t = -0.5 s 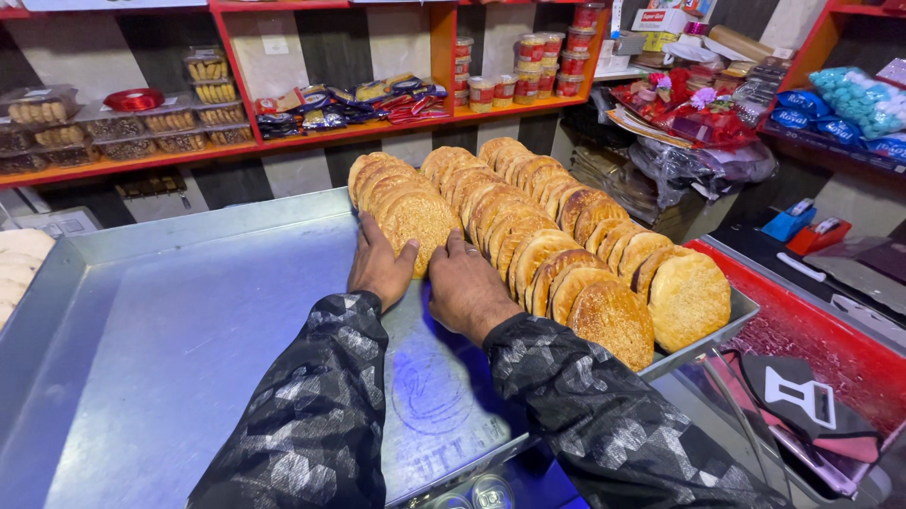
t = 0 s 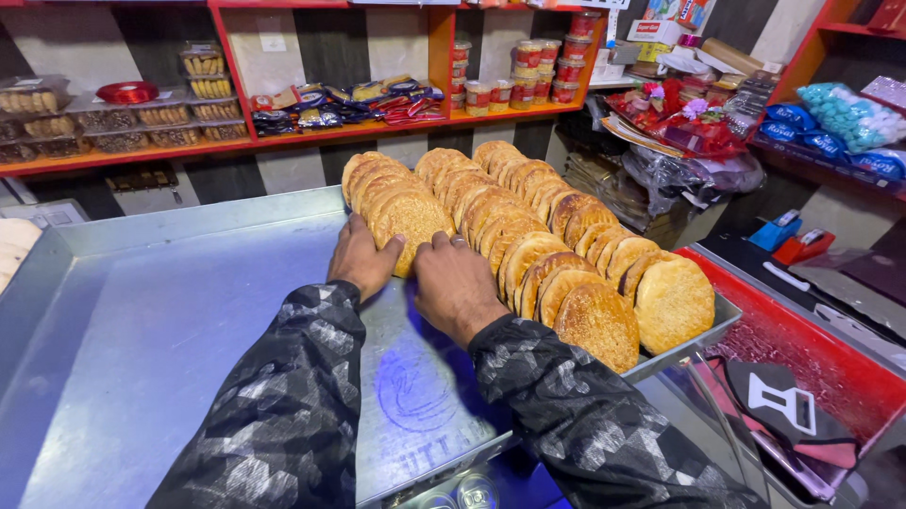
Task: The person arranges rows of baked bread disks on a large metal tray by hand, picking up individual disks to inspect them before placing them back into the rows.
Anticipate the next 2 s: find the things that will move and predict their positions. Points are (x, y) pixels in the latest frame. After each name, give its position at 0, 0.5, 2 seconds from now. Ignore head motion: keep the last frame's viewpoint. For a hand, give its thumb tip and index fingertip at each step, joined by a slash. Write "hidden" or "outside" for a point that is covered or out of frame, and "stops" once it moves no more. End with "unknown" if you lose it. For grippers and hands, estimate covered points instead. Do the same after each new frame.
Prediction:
left hand: (405, 238)/(354, 214) (368, 224)/(364, 229) outside
right hand: (425, 283)/(429, 261) (408, 253)/(429, 269) outside

